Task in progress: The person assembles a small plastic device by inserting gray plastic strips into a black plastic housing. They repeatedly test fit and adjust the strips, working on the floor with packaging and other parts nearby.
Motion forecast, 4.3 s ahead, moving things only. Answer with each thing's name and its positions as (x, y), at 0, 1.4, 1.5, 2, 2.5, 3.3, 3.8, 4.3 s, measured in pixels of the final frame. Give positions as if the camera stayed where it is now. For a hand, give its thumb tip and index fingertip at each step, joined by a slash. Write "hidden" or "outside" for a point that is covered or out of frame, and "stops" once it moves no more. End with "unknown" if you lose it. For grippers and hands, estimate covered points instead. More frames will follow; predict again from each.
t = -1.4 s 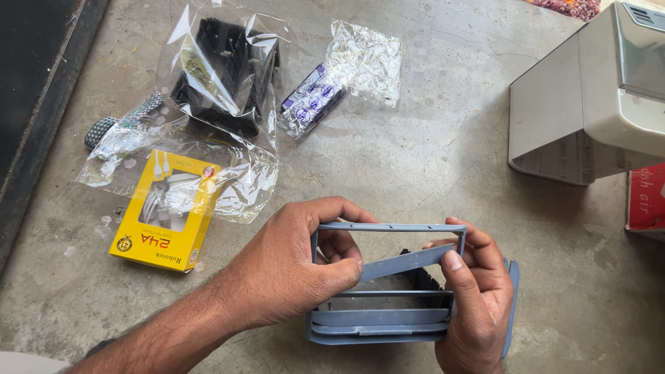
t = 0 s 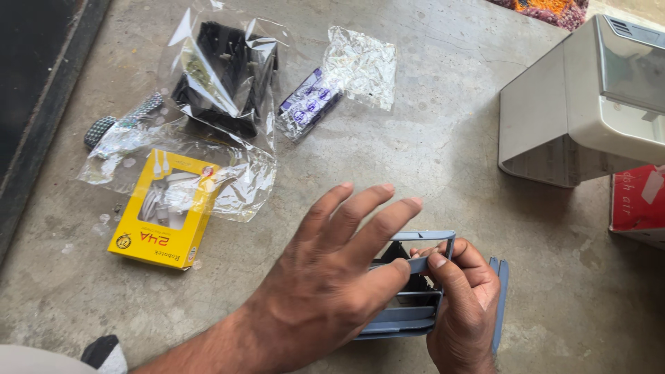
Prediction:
gray plastic vent frame: (400, 291) (402, 294) (402, 294) (401, 295) (395, 292) (392, 295) (387, 290) (351, 282)
gray plastic strip: (410, 267) (410, 264) (410, 262) (408, 264) (406, 274) (402, 281) (392, 276) (352, 269)
left hand: (393, 279)/(389, 272) (382, 279)/(376, 270) (384, 278)/(374, 273) (386, 278)/(372, 276) (382, 299)/(373, 284) (375, 302)/(370, 289) (369, 290)/(358, 282) (365, 275)/(356, 273)
right hand: (439, 258)/(432, 259) (436, 255)/(430, 260) (437, 250)/(430, 259) (447, 251)/(440, 235) (453, 240)/(442, 234) (445, 242)/(435, 235) (432, 286)/(438, 259) (420, 292)/(422, 262)

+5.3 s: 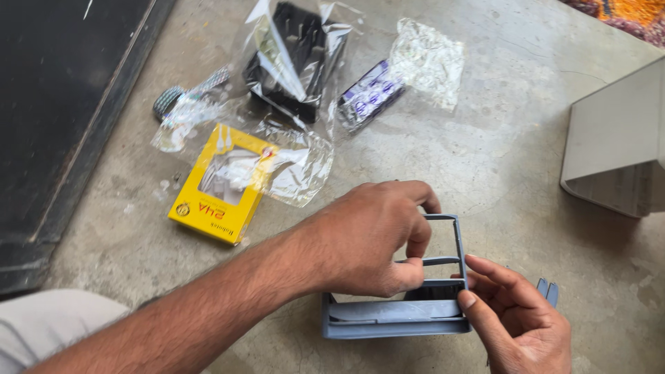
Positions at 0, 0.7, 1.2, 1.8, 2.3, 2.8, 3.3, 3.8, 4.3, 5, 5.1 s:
gray plastic vent frame: (397, 280) (398, 294) (400, 302) (408, 303) (408, 307) (401, 309) stops
gray plastic strip: (405, 262) (381, 284) (398, 281) (424, 265) (428, 265) (427, 270) (428, 269) (431, 269) stops
gray plastic strip: (436, 283) (436, 283) (395, 304) (434, 285) (439, 284) stops
left hand: (411, 270)/(400, 266) (395, 279)/(393, 275) (404, 284)/(393, 275) (403, 273)/(395, 276) (411, 279)/(397, 278) (406, 280)/(394, 284) (412, 287)/(396, 285) (415, 284)/(398, 283) (421, 279)/(404, 282) (412, 282)/(398, 284) (411, 282)/(398, 283)
right hand: (468, 296)/(470, 264) (472, 291)/(473, 266) (472, 284)/(474, 263) (481, 273)/(476, 260) (478, 273)/(474, 260) (475, 272)/(470, 261) stops

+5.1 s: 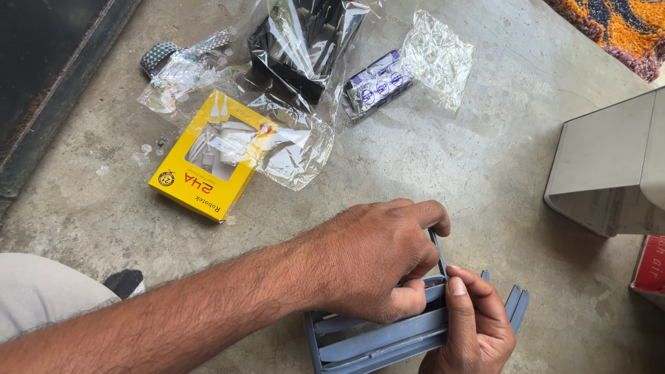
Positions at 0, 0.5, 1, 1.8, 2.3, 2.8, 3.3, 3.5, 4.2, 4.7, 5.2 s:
gray plastic vent frame: (382, 317) (380, 317) (377, 319) (378, 319) (370, 305) (372, 312) stops
gray plastic strip: (431, 280) (429, 281) (427, 283) (429, 279) (369, 298) (374, 307) stops
gray plastic strip: (433, 294) (432, 294) (430, 295) (434, 292) (372, 310) (372, 310) (374, 314) (376, 311) (375, 318) stops
left hand: (406, 290)/(392, 290) (403, 289)/(388, 291) (402, 291)/(386, 292) (414, 290)/(395, 288) (381, 268)/(387, 243) (372, 246)/(393, 235) (369, 243)/(393, 237) (371, 243)/(393, 237) (371, 254)/(391, 246) stops
right hand: (459, 283)/(454, 273) (458, 283)/(453, 273) (454, 285)/(450, 276) (455, 283)/(450, 274) (464, 293)/(458, 280) (435, 326)/(420, 302) (432, 324)/(416, 294) (447, 327)/(428, 311) (440, 345)/(416, 308) (434, 334)/(413, 301) (429, 327)/(410, 296)

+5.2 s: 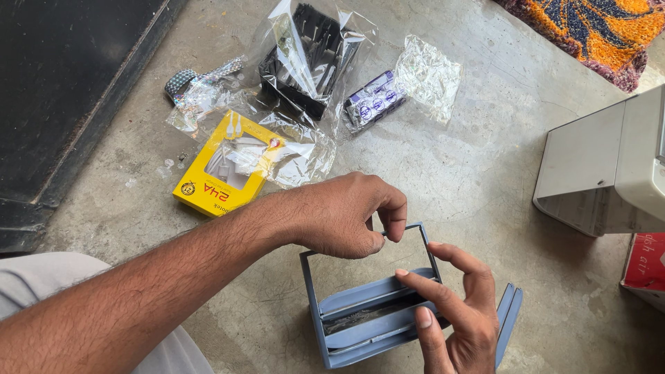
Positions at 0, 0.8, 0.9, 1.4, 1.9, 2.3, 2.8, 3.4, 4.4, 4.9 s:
right hand: (422, 304)/(405, 281) (413, 307)/(399, 290) (415, 310)/(400, 290) (413, 306)/(396, 284) (415, 309)/(401, 292) (415, 310)/(400, 299) (420, 309)/(410, 304) (418, 307)/(407, 289) (418, 311)/(407, 295) (416, 311)/(404, 294)

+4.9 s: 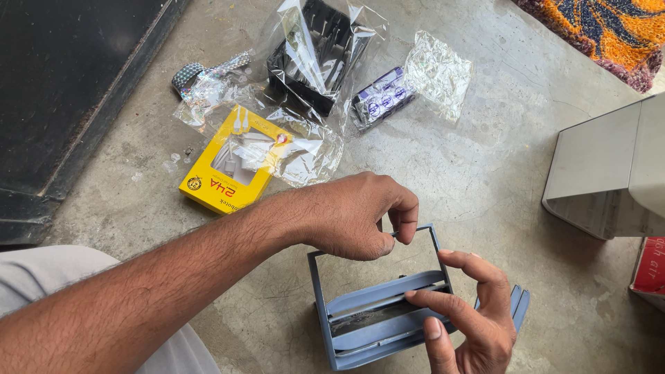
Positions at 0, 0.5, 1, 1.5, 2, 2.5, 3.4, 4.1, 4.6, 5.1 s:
gray plastic vent frame: (382, 297) (380, 296) (394, 293) (402, 272) (399, 273) (410, 276) (410, 275) (409, 273) (399, 273) (399, 273)
gray plastic strip: (383, 291) (382, 288) (397, 286) (405, 263) (402, 264) stops
gray plastic strip: (386, 303) (383, 303) (400, 301) (405, 274) stops
gray plastic strip: (496, 353) (496, 353) (496, 353) (496, 353) (496, 353) (496, 353) (496, 353) (496, 353) (496, 353) (488, 324)
left hand: (377, 244)/(396, 241) (376, 242)/(397, 240) (400, 237)/(409, 232) (427, 256)/(421, 223) (421, 257)/(424, 222) (417, 249)/(428, 223) (415, 263)/(428, 221) (413, 256)/(409, 247) (410, 244)/(407, 245) (427, 200)/(422, 197)
right hand: (429, 313)/(416, 296) (419, 307)/(403, 291) (505, 270)/(479, 242) (473, 270)/(454, 261) (466, 268)/(448, 265) (493, 266)/(478, 263) (481, 263)/(470, 262) (482, 263)/(473, 260) (480, 265)/(471, 261) (491, 292)/(503, 285)

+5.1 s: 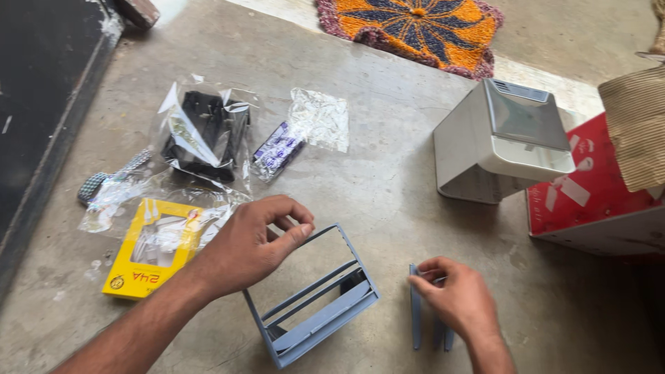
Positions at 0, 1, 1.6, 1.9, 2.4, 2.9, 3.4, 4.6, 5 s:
gray plastic strip: (416, 306) (453, 219) (352, 241) (351, 231) (356, 233) (405, 250) (396, 260) stops
gray plastic strip: (439, 335) (439, 335) (439, 335) (439, 335) (439, 335) (446, 310) (468, 299) (297, 292) (290, 290)
gray plastic strip: (449, 338) (449, 338) (449, 338) (449, 338) (437, 303) (433, 308) stops
left hand: (309, 230)/(309, 227) (302, 215)/(305, 208) (306, 228)/(313, 230) (293, 212)/(300, 218) (292, 211)/(301, 221) (400, 213)/(393, 211) (389, 224)/(388, 219) (261, 287)/(261, 282) (258, 294)/(258, 281)
right hand: (411, 278)/(421, 268) (481, 248)/(482, 236) (388, 259)/(387, 247) (433, 272)/(436, 263) (435, 291)/(442, 286) (412, 298)/(422, 297) (417, 270)/(421, 261) (349, 254)/(348, 249) (352, 252)/(352, 247)

